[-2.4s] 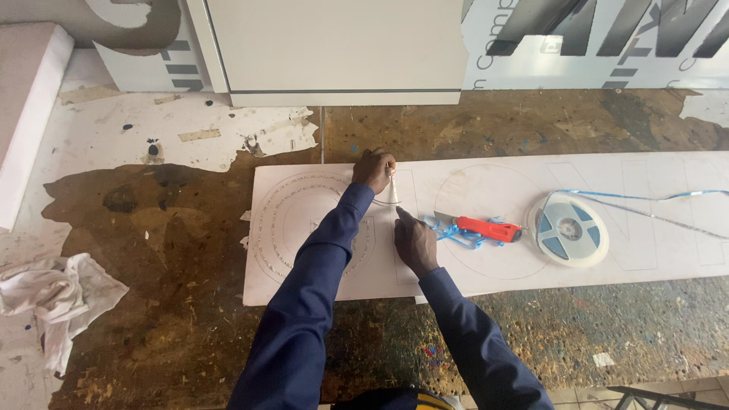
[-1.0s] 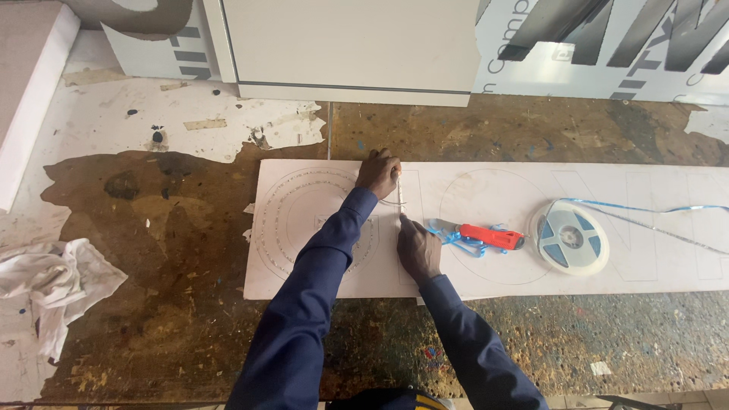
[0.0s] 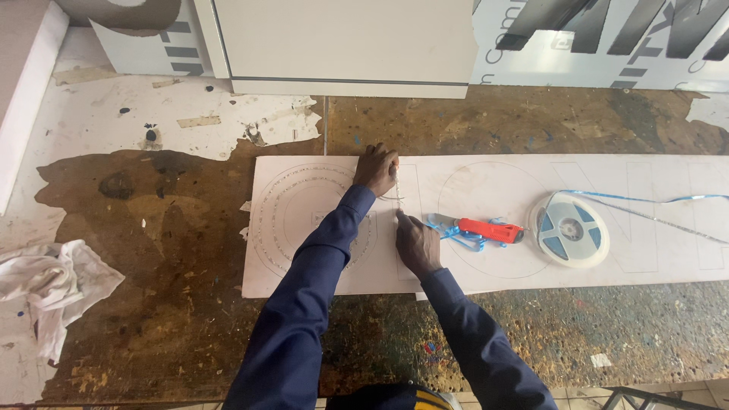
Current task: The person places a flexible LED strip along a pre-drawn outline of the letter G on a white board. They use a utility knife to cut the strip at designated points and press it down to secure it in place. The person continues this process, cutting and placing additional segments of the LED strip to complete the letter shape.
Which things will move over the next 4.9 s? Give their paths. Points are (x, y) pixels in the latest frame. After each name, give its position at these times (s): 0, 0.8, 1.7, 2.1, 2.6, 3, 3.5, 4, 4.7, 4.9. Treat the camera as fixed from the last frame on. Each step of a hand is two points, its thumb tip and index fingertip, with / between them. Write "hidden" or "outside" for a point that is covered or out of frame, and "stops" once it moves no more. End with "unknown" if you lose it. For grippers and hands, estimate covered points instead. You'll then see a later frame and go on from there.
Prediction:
red utility knife: (482, 229) (482, 229) (482, 229) (477, 213) (498, 207) stops
white flexible LED strip: (399, 196) (398, 200) (399, 216) (400, 217) (401, 220) (402, 224) stops
tangled blue backing tape: (464, 236) (464, 236) (424, 250) (459, 240) (477, 280) stops
left hand: (395, 168)/(394, 166) (401, 190)/(400, 172) (402, 197)/(399, 177) (405, 201)/(399, 176) (404, 208)/(398, 177) (404, 208)/(399, 176) (402, 205)/(399, 176) (404, 215)/(398, 176) (408, 233)/(399, 193) (408, 240)/(398, 198)
right hand: (404, 225)/(397, 210) (404, 230)/(397, 210) (439, 234)/(426, 217) (476, 217)/(471, 208) (410, 237)/(410, 226) (408, 241)/(409, 224) (405, 264)/(401, 244) stops

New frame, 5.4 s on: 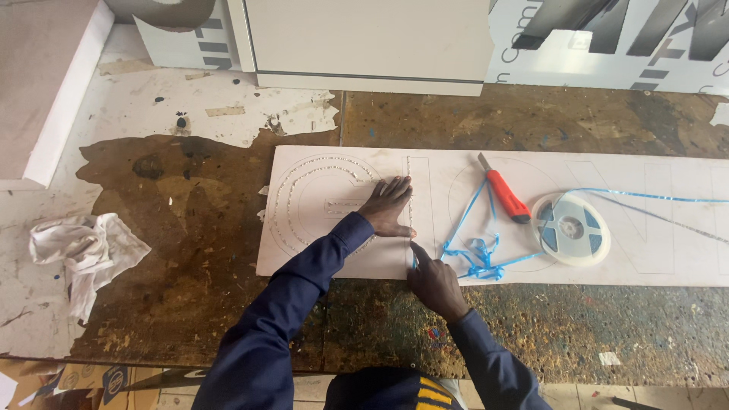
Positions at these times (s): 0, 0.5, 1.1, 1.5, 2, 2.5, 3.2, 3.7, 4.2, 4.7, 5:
white flexible LED strip: (411, 216) (411, 219) (409, 213) (410, 218) (410, 220) (411, 239) (414, 261) (411, 260) (411, 264) stops
tangled blue backing tape: (481, 260) (481, 260) (481, 260) (481, 260) (481, 260) (481, 260) (474, 278) (473, 277) (473, 279) (479, 284) (481, 287)
left hand: (419, 236)/(411, 190) (419, 245)/(412, 200) (415, 241)/(409, 234) (414, 248)/(410, 236) (414, 250)/(410, 236) (415, 258)/(410, 235) (416, 261)/(416, 263) stops
right hand: (413, 273)/(410, 245) (413, 279)/(408, 252) (412, 277)/(410, 253) (411, 280)/(406, 257) (417, 290)/(416, 262) (422, 293)/(414, 261) (412, 272)/(417, 269) (415, 267)/(410, 268) (412, 278)/(412, 279) (426, 269)/(420, 268) (420, 282)/(407, 274)

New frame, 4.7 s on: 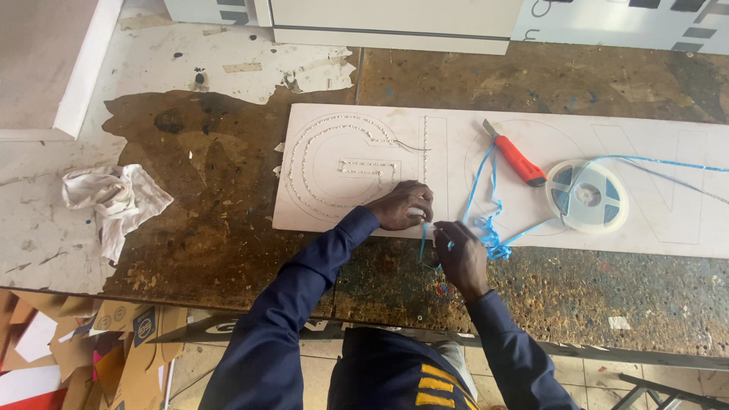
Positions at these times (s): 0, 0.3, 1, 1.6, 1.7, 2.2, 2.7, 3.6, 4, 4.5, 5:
white flexible LED strip: (428, 227) (430, 225) (440, 228) (436, 218) (437, 218) (433, 222) (429, 219) (432, 219) (434, 218) stops
tangled blue backing tape: (493, 240) (495, 244) (468, 240) (500, 247) (471, 236) (508, 203) (511, 214) stops
right hand: (441, 229)/(434, 227) (433, 241)/(421, 233) (457, 221)/(455, 218) (443, 216)/(440, 221) (472, 211)/(468, 207) (575, 162)/(578, 158) (427, 231)/(431, 230) (443, 220)/(435, 225) (442, 218)/(439, 213) stops

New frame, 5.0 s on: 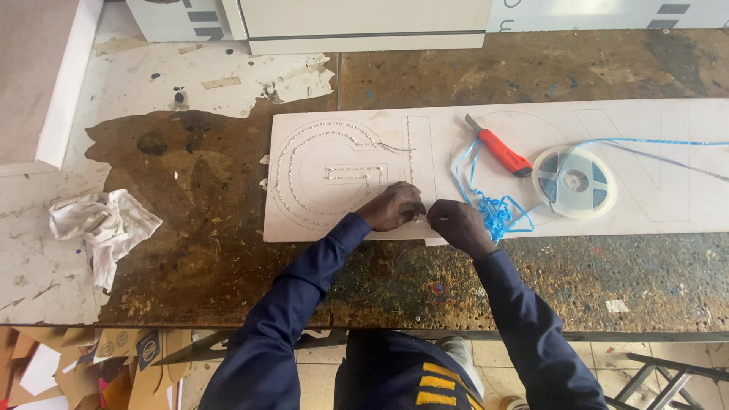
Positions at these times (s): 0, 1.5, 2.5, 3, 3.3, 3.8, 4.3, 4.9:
right hand: (428, 219)/(428, 218) (434, 220)/(430, 214) (441, 220)/(435, 217) (445, 209)/(440, 205) (445, 212)/(441, 208) (433, 207)/(428, 203) (436, 208)/(428, 203) (436, 194)/(426, 192)

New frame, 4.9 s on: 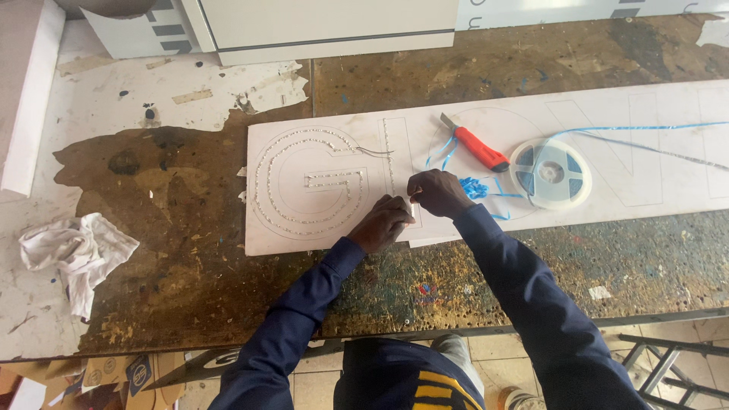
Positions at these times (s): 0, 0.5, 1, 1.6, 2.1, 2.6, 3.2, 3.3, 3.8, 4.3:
white flexible LED strip: (412, 211) (417, 207) (414, 202) (410, 202) (411, 203) (409, 202) (410, 198) (408, 196) (412, 189) (413, 179)
tangled blue backing tape: (473, 188) (473, 188) (473, 188) (473, 188) (473, 188) (473, 188) (473, 188) (473, 188) (473, 188) (439, 152)
left hand: (407, 223)/(412, 225) (404, 228)/(408, 230) (405, 227)/(408, 229) (405, 229)/(409, 230) (404, 230)/(409, 232) (404, 229)/(407, 232) (404, 231)/(410, 230) (405, 231)/(411, 230) (409, 193)/(410, 191) (421, 162)/(420, 160)
right hand: (417, 194)/(407, 193) (422, 189)/(413, 186) (414, 180)/(408, 179) (413, 179)/(408, 179) (412, 180)/(408, 181) (412, 180)/(407, 180) (408, 175)/(409, 178) (407, 182)/(409, 174) (416, 178)/(418, 171) (421, 152)/(420, 139)

